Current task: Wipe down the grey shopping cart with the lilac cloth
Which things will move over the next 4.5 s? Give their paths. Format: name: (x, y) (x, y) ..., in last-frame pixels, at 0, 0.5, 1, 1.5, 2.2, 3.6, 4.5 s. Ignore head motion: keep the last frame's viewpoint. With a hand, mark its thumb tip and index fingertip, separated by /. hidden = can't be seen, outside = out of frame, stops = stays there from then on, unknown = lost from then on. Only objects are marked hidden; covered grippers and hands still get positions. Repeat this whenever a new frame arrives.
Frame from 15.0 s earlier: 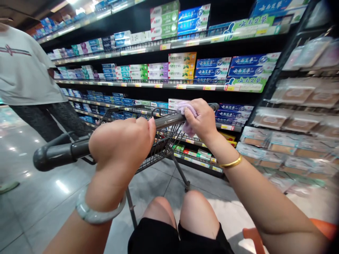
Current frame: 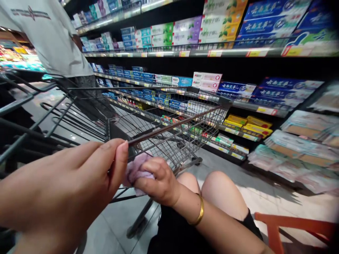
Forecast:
grey shopping cart: hidden hidden hidden (188, 123) (194, 124) (205, 114) (211, 113)
lilac cloth: (138, 173) (187, 141) (201, 123) (192, 118) (194, 117) (201, 149) (225, 118)
right hand: (134, 183)/(133, 184) (179, 151)/(176, 151) (194, 133)/(188, 128) (194, 127)/(187, 119) (189, 129)/(183, 129) (181, 155)/(179, 155) (223, 126)/(218, 126)

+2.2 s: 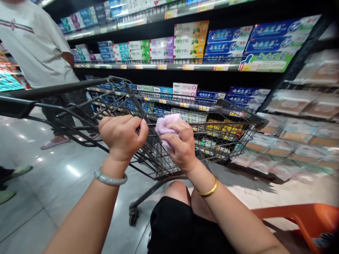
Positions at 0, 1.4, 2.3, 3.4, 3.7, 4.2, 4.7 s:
grey shopping cart: (169, 134) (180, 123) (186, 122) (194, 118) (194, 118) (195, 121) (196, 121)
lilac cloth: (167, 128) (184, 156) (198, 126) (209, 137) (217, 133) (216, 135) (222, 131)
left hand: (142, 122)/(137, 132) (191, 120)/(182, 127) (186, 112)/(184, 120) (203, 118)/(204, 117) (212, 120)/(213, 116) stops
right hand: (163, 140)/(158, 141) (164, 166)/(163, 166) (197, 133)/(193, 133) (210, 139)/(205, 139) (214, 137)/(211, 136) (215, 138)/(212, 136) (222, 135)/(219, 135)

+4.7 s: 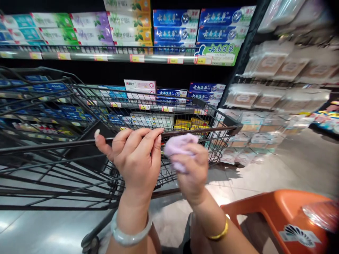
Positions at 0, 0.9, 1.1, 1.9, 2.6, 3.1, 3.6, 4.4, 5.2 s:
lilac cloth: (179, 150) (191, 148) (177, 156) (190, 155) (172, 160) (181, 142) (192, 142) (181, 152) (201, 143)
left hand: (159, 138)/(162, 131) (161, 139)/(162, 132) (162, 139)/(162, 131) (163, 141)/(163, 130) (165, 139)/(161, 132) (158, 137)/(160, 130) (154, 135)/(155, 133) (155, 134)/(154, 137) (156, 133)/(154, 137)
right hand: (180, 156)/(175, 157) (184, 155)/(180, 154) (177, 160)/(172, 160) (191, 158)/(186, 158) (177, 163)/(171, 164) (183, 147)/(178, 148) (188, 147)/(184, 146) (182, 155)/(178, 148) (190, 148)/(192, 144)

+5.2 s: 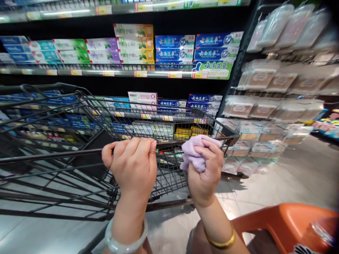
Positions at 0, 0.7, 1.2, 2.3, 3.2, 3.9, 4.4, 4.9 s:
grey shopping cart: (135, 155) (134, 155) (134, 155) (136, 154) (134, 155) (137, 154) (143, 157) (140, 157)
lilac cloth: (196, 152) (175, 161) (183, 157) (179, 160) (192, 157) (216, 156) (200, 158) (190, 165)
left hand: (154, 144)/(153, 147) (153, 144)/(152, 147) (155, 144)/(153, 148) (156, 145)/(153, 150) (155, 146)/(154, 150) (147, 146)/(143, 151) (173, 147)/(172, 145) (175, 148)/(170, 154)
right hand: (187, 157)/(187, 154) (175, 165)/(168, 167) (178, 163)/(174, 162) (177, 164)/(173, 164) (193, 157)/(193, 154) (210, 156)/(210, 154) (198, 160)/(198, 158) (192, 164)/(191, 164)

